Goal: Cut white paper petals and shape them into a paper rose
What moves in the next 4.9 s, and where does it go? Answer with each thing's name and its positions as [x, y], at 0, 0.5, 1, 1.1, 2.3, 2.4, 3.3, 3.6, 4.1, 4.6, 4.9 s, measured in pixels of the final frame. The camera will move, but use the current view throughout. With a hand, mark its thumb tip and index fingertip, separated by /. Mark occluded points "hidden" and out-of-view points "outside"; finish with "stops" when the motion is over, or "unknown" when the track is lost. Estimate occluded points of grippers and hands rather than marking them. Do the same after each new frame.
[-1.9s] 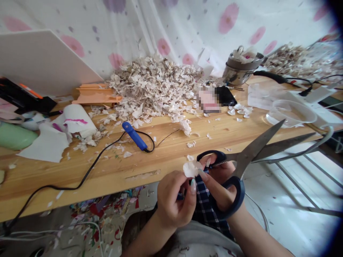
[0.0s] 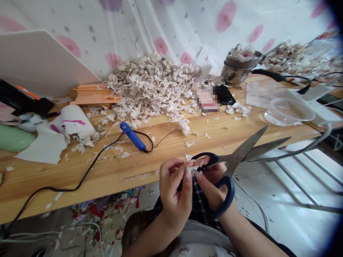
large navy-handled scissors: [230, 163] [230, 159] [232, 159] [230, 158] [194, 195] [194, 196] [193, 195] [192, 193] stops
white paper petal: [192, 170] [192, 169] [192, 168] [192, 166] [176, 162] [178, 162] [178, 163] [177, 163] [176, 161] [174, 161] [172, 162]
left hand: [186, 174]/[192, 164] [189, 173]/[197, 176] [192, 173]/[190, 171] [190, 170]/[191, 172] [177, 169]/[180, 169] [178, 168]/[182, 172] [180, 171]/[184, 176] [181, 169]/[185, 171] [180, 167]/[184, 166] [178, 166]/[183, 169] [175, 169]/[180, 169]
right hand: [195, 171]/[201, 167] [198, 169]/[204, 164] [198, 168]/[205, 163] [197, 167]/[203, 163] [184, 226]/[177, 199] [182, 227]/[175, 198] [185, 209]/[182, 206] [184, 210]/[183, 205] [182, 207]/[183, 205] [181, 206]/[183, 205] [182, 209]/[185, 208]

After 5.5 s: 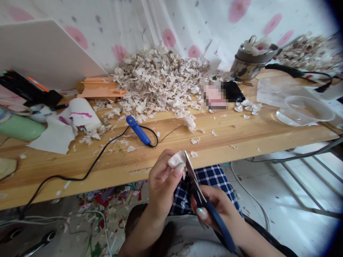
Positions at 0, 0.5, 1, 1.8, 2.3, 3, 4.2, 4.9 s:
large navy-handled scissors: [199, 193] [201, 196] [204, 198] [202, 193] [207, 197] stops
white paper petal: [177, 160] [177, 161] [177, 162] [182, 158] [188, 159] [195, 163] [187, 165] [185, 167]
left hand: [180, 168]/[183, 172] [180, 167]/[183, 172] [180, 167]/[184, 170] [183, 161]/[189, 169] [188, 166]/[192, 173] [195, 169]/[197, 179] [187, 169]/[188, 181] [184, 170]/[184, 184]
right hand: [196, 213]/[197, 213] [198, 215]/[200, 216] [200, 215]/[204, 218] [193, 204]/[199, 206] [207, 217]/[193, 202] [208, 208]/[191, 194] [206, 213]/[199, 210] [210, 219]/[207, 218]

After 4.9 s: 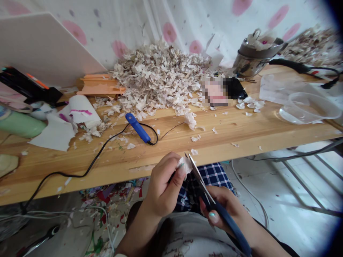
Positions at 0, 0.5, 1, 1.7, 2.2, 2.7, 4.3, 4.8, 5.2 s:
large navy-handled scissors: [206, 193] [208, 195] [209, 197] [211, 197] [212, 197] [247, 143] [233, 129] stops
white paper petal: [185, 165] [184, 165] [184, 166] [184, 167] [183, 167] [178, 152] [157, 144] [189, 164] [203, 171]
left hand: [183, 168]/[183, 181] [183, 168]/[182, 181] [183, 168]/[181, 182] [182, 166]/[181, 180] [180, 166]/[180, 181] [180, 158]/[186, 158] [161, 147]/[166, 147] [186, 170]/[192, 177] [201, 174]/[203, 183]
right hand: [210, 217]/[207, 216] [208, 216]/[208, 217] [209, 218]/[211, 218] [210, 218]/[214, 220] [209, 216]/[214, 219] [240, 152]/[246, 157] [181, 207]/[179, 214] [213, 172]/[201, 173] [215, 179]/[208, 175]

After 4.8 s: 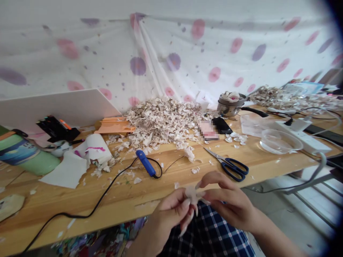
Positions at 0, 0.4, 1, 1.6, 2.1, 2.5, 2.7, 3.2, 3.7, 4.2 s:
white paper petal: [192, 193] [203, 200] [215, 207] [215, 201] [227, 177] [237, 179] [232, 182] [205, 171] [206, 172] [202, 168]
white paper rose on a wire stem: [189, 154] [189, 154] [189, 154] [189, 154] [190, 152] [201, 164] [195, 163] [194, 162] [196, 166] [197, 166]
left hand: [190, 199]/[196, 207] [202, 203]/[206, 214] [212, 207]/[214, 219] [191, 183]/[193, 189] [184, 155]/[186, 157] [200, 158]/[195, 162] [209, 167]/[196, 165] [206, 171]/[197, 169] [209, 175]/[201, 173] [208, 174]/[204, 174]
right hand: [211, 200]/[200, 200] [213, 206]/[207, 203] [222, 209]/[218, 212] [224, 201]/[217, 204] [233, 179]/[231, 176] [243, 183]/[242, 180] [236, 186]/[236, 184] [214, 169]/[210, 171] [213, 168]/[209, 172] [211, 165]/[208, 166]

